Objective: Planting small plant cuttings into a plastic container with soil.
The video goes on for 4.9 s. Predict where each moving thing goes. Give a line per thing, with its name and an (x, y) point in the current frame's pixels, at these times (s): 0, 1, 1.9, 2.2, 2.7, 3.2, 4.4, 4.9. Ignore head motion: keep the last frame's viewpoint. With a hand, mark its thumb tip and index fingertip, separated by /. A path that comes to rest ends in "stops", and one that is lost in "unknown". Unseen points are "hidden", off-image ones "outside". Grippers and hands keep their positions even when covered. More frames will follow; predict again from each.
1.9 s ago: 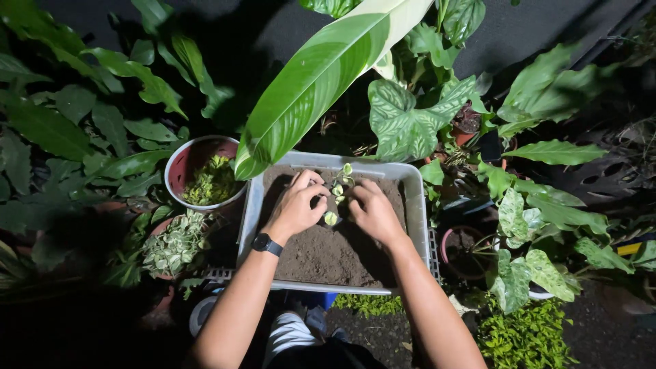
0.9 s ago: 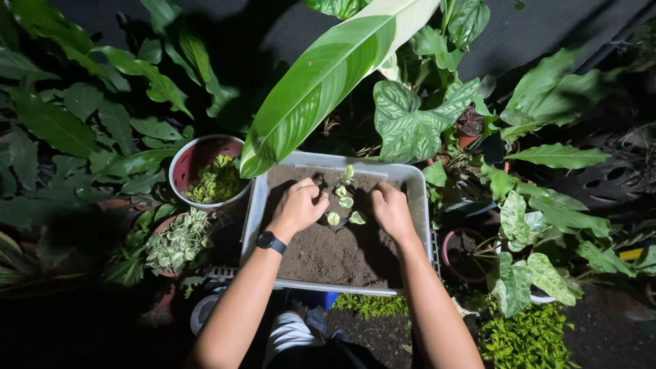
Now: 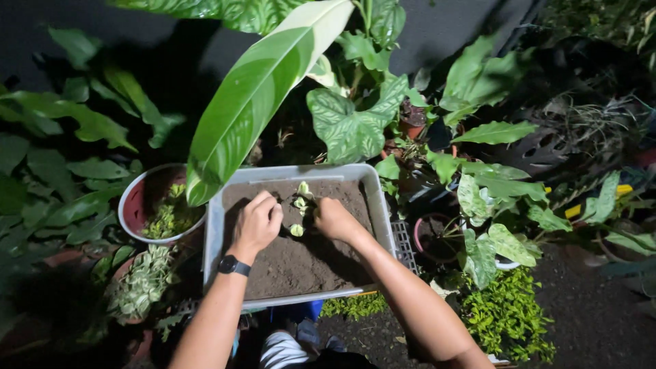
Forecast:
black nursery bag with variegated cutting: (301, 218) (338, 222) (330, 213) (350, 206) hidden hidden hidden hidden
left hand: (278, 204)/(276, 206) (200, 258)/(197, 256) (208, 247)/(204, 259) (227, 228)/(219, 235) (242, 189)/(238, 202) (280, 178)/(277, 187) (203, 260)/(198, 264) (268, 223)/(265, 223)
right hand: (317, 215)/(320, 213) (358, 221)/(355, 216) (334, 227)/(331, 221) (350, 235)/(348, 230) (354, 215)/(342, 194) (281, 245)/(275, 224) (299, 230)/(300, 219) (312, 204)/(313, 196)

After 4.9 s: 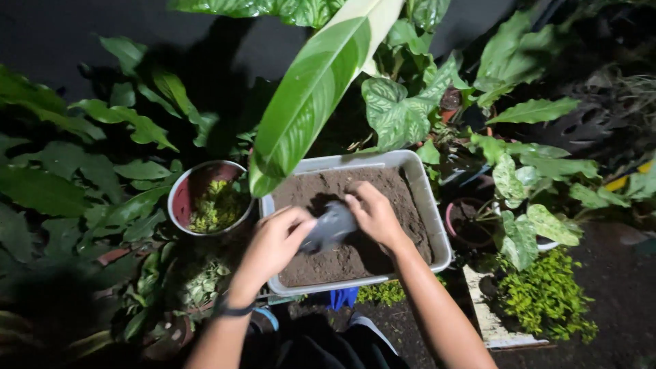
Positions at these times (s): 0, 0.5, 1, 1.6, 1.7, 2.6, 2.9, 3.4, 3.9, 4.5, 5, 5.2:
black plastic nursery bag without a plant: (328, 229) (345, 176) (349, 186) (352, 181) (359, 180) (350, 196) (360, 190) (352, 191) (349, 190) (346, 204) (351, 196) (352, 196)
left hand: (312, 223)/(307, 223) (332, 182)/(336, 182) (334, 199)/(332, 182) (357, 214)/(353, 200) (348, 196)/(342, 191) (330, 186)/(331, 168) (333, 189)/(336, 176) (329, 191)/(334, 177) (325, 195)/(327, 183) (328, 189)/(333, 182) (334, 196)/(336, 183) (331, 195)/(337, 180)
right hand: (347, 202)/(348, 194) (354, 197)/(365, 173) (366, 188)/(370, 185) (365, 189)/(361, 183) (367, 193)/(364, 187) (342, 215)/(340, 199) (359, 203)/(350, 198) (350, 208)/(348, 201) (352, 200)/(345, 195) (338, 227)/(352, 231) (365, 196)/(356, 204) (363, 196)/(350, 198)

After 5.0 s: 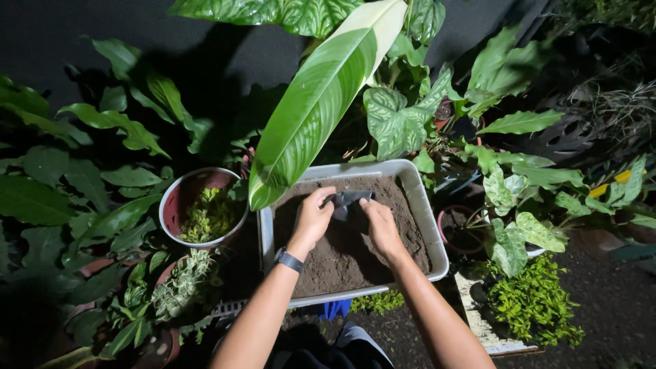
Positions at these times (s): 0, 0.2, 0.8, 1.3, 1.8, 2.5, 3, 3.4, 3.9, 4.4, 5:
black plastic nursery bag without a plant: (348, 202) (350, 202) (341, 208) (339, 206) (337, 214) (333, 205) (326, 204) (334, 206) (335, 207) (340, 207) (340, 207)
left hand: (331, 202)/(333, 189) (328, 202)/(334, 186) (334, 205)/(329, 191) (330, 203)/(321, 195) (328, 203)/(331, 197) (321, 209)/(325, 201) (320, 210)/(319, 199) (323, 210)/(328, 201) (322, 207)/(327, 197) stops
right hand: (363, 203)/(354, 210) (361, 202)/(348, 204) (353, 206)/(350, 209) (377, 204)/(362, 204) (347, 287)/(328, 268) (364, 241)/(343, 241) (332, 208)/(330, 199) (348, 211)/(341, 201) (349, 209)/(342, 197) (361, 287)/(383, 273) (335, 285)/(338, 275)

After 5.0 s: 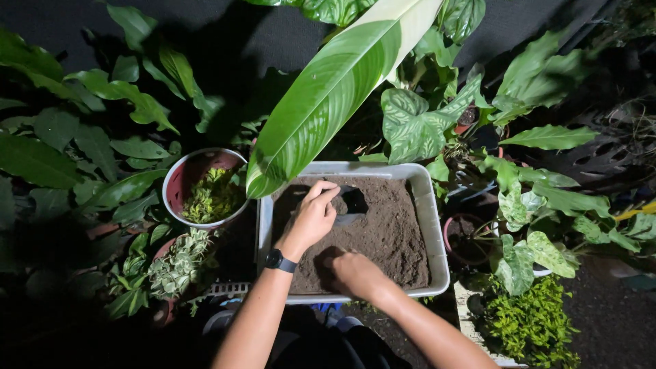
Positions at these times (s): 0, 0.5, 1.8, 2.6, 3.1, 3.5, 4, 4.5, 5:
left hand: (330, 205)/(338, 189) (332, 209)/(341, 190) (328, 204)/(334, 188) (331, 203)/(336, 193) (327, 202)/(335, 188) (323, 192)/(329, 183) (323, 196)/(330, 186) stops
right hand: (335, 281)/(339, 271) (353, 217)/(348, 205) (355, 202)/(343, 194) (359, 207)/(357, 196) (359, 204)/(359, 192) (326, 266)/(306, 261) (359, 285)/(354, 286) (401, 287)/(408, 273) (333, 271)/(341, 241)

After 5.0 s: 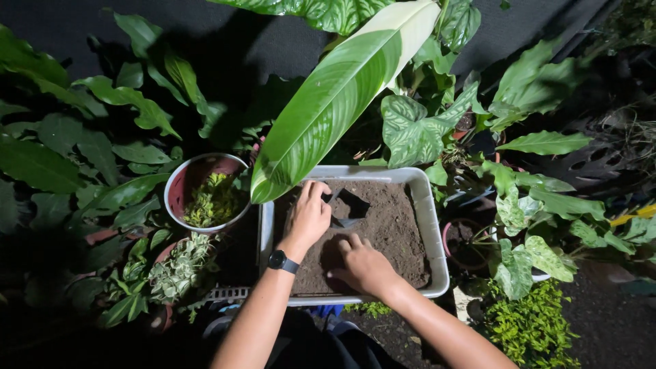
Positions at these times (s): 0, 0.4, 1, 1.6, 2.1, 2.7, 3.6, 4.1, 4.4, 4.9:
left hand: (325, 204)/(328, 192) (338, 211)/(339, 198) (334, 214)/(340, 195) (322, 201)/(325, 182) stops
right hand: (333, 275)/(342, 245) (361, 285)/(350, 276) (341, 213)/(333, 204) (380, 231)/(381, 227) (353, 289)/(349, 280) (341, 206)/(338, 199) (344, 205)/(339, 194) (346, 208)/(346, 195) (349, 200)/(348, 194) (347, 192)/(358, 197)

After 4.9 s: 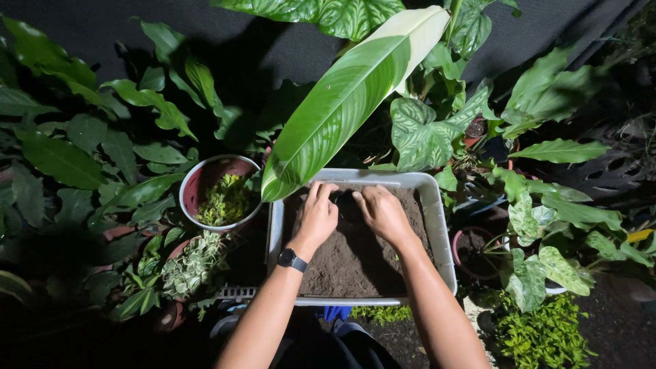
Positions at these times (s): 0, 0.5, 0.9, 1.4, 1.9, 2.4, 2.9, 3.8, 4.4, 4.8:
left hand: (331, 204)/(335, 188) (343, 208)/(340, 201) (334, 205)/(342, 191) (338, 209)/(345, 193) (338, 206)/(345, 196) (329, 198)/(333, 190) (330, 201)/(335, 192) stops
right hand: (356, 196)/(367, 202) (360, 215)/(356, 203) (363, 206)/(357, 191) (365, 215)/(354, 191) (367, 212)/(360, 193) (322, 294)/(313, 298) (406, 290)/(396, 287) (342, 254)/(350, 236) (372, 281)/(356, 274) (357, 216)/(344, 202)

